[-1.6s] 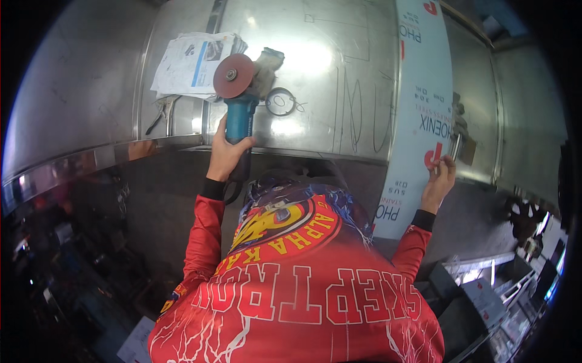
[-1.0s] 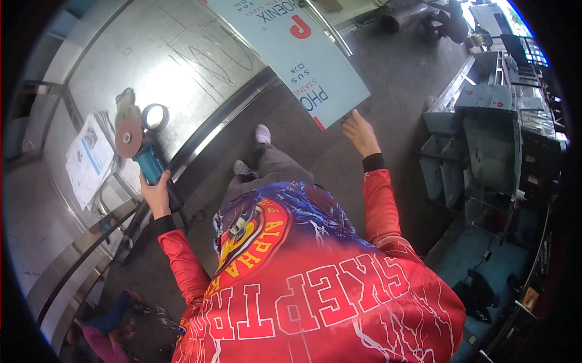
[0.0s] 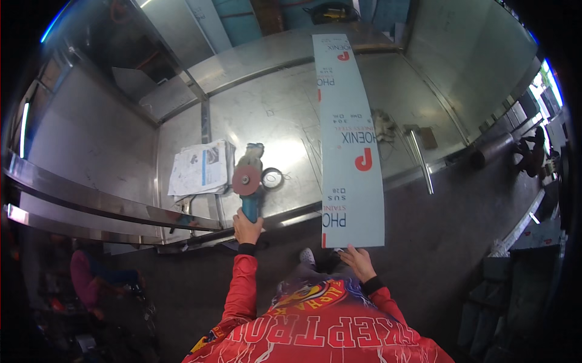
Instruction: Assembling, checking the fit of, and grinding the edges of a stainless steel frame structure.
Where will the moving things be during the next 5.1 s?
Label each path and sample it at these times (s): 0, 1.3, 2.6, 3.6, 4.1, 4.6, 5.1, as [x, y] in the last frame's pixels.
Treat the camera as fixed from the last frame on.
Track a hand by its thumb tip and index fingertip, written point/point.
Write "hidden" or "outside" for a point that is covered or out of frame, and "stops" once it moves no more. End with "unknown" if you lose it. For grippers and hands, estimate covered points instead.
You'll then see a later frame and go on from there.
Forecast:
right hand: [353, 245]/[349, 246] [384, 243]/[379, 241] [345, 245]/[339, 244] [336, 246]/[335, 246] stops

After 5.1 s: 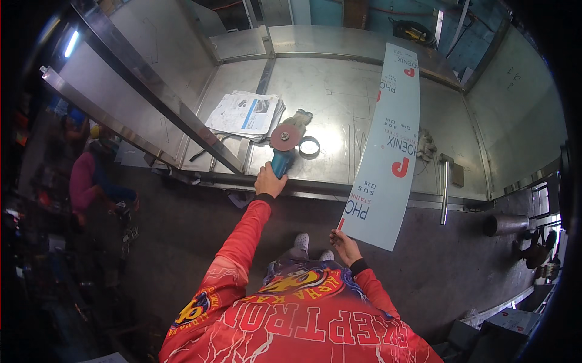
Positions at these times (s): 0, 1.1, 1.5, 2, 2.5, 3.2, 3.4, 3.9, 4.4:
teal angle grinder with red disc: [281, 158] [285, 158] [282, 183] [288, 224] [290, 222] [292, 220] [293, 220] stops
long steel strip with Phoenix film: [395, 133] [394, 129] [385, 149] [385, 149] [380, 151] [383, 145] stops
left hand: [285, 176]/[270, 164] [292, 174]/[278, 157] [284, 187]/[289, 181] [291, 227]/[293, 226] [296, 226]/[295, 222] [298, 224]/[294, 218] [298, 224]/[294, 218] [298, 226]/[294, 219] [300, 229]/[297, 223]
right hand: [339, 231]/[335, 231] [342, 231]/[339, 232] [355, 238]/[369, 245] [353, 251]/[367, 249] [317, 236]/[356, 231] [317, 234]/[356, 227] [317, 235]/[356, 228] [317, 236]/[356, 230] [319, 239]/[355, 232]

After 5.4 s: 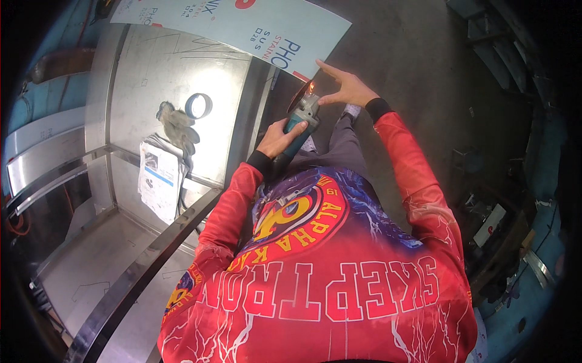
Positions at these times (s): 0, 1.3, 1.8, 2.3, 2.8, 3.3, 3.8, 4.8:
teal angle grinder with red disc: [296, 130] [330, 139] [336, 118] [335, 114] [334, 113] [334, 111] [333, 111] [339, 167]
long steel strip with Phoenix film: [218, 14] [208, 20] [212, 19] [211, 18] [208, 20] [208, 19] [211, 19] [201, 26]
left hand: [304, 124]/[296, 128] [333, 134]/[327, 137] [335, 112]/[334, 119] [332, 108]/[332, 113] [330, 107]/[330, 113] [332, 104]/[333, 110] [331, 102]/[332, 110] [335, 164]/[334, 161]
right hand: [321, 103]/[319, 60] [301, 71]/[296, 85] [297, 71]/[294, 85] [296, 70]/[294, 81] [297, 71]/[294, 80] [298, 70]/[295, 81] [298, 70]/[295, 80] [334, 31]/[331, 44]

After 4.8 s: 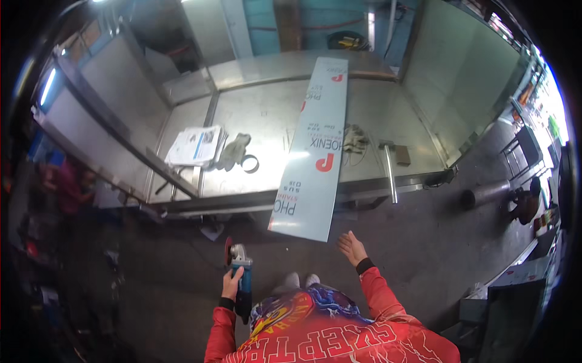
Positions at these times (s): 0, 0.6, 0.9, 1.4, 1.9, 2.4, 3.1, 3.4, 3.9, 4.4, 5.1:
teal angle grinder with red disc: [241, 273] [244, 270] [236, 277] [236, 275] [248, 192] [263, 156] [169, 226] [149, 186] [158, 165] [155, 174] [156, 181]
long steel strip with Phoenix film: [318, 136] [315, 129] [310, 132] [325, 139] [338, 152] [334, 154] [340, 150] [348, 150] [341, 150] [341, 150] [328, 150]
left hand: [242, 269]/[245, 269] [242, 263]/[245, 265] [230, 266]/[238, 270] [231, 265]/[239, 269] [254, 203]/[246, 195] [268, 168]/[253, 160] [183, 228]/[172, 231] [162, 191]/[153, 190] [167, 174]/[158, 167] [160, 185]/[152, 177] [197, 302]/[197, 299]
right hand: [350, 232]/[342, 235] [302, 219]/[304, 217] [287, 221]/[289, 217] [330, 235]/[329, 231] [384, 234]/[385, 231] [384, 236]/[385, 232] [390, 235]/[388, 228] [403, 226]/[411, 216] [384, 278]/[398, 270] [386, 258]/[409, 251] [372, 216]/[382, 208]

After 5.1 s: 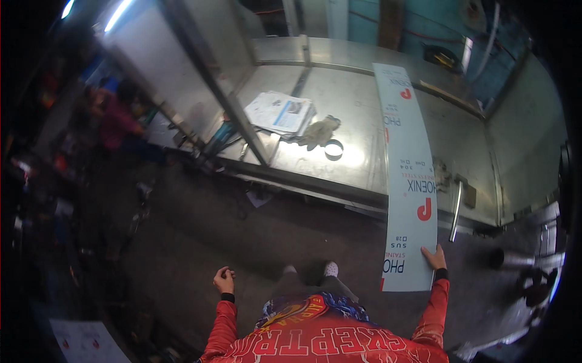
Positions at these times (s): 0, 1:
left hand: [227, 269]/[228, 266] [321, 351]/[324, 348]
right hand: [424, 249]/[434, 245] [424, 247]/[418, 242]

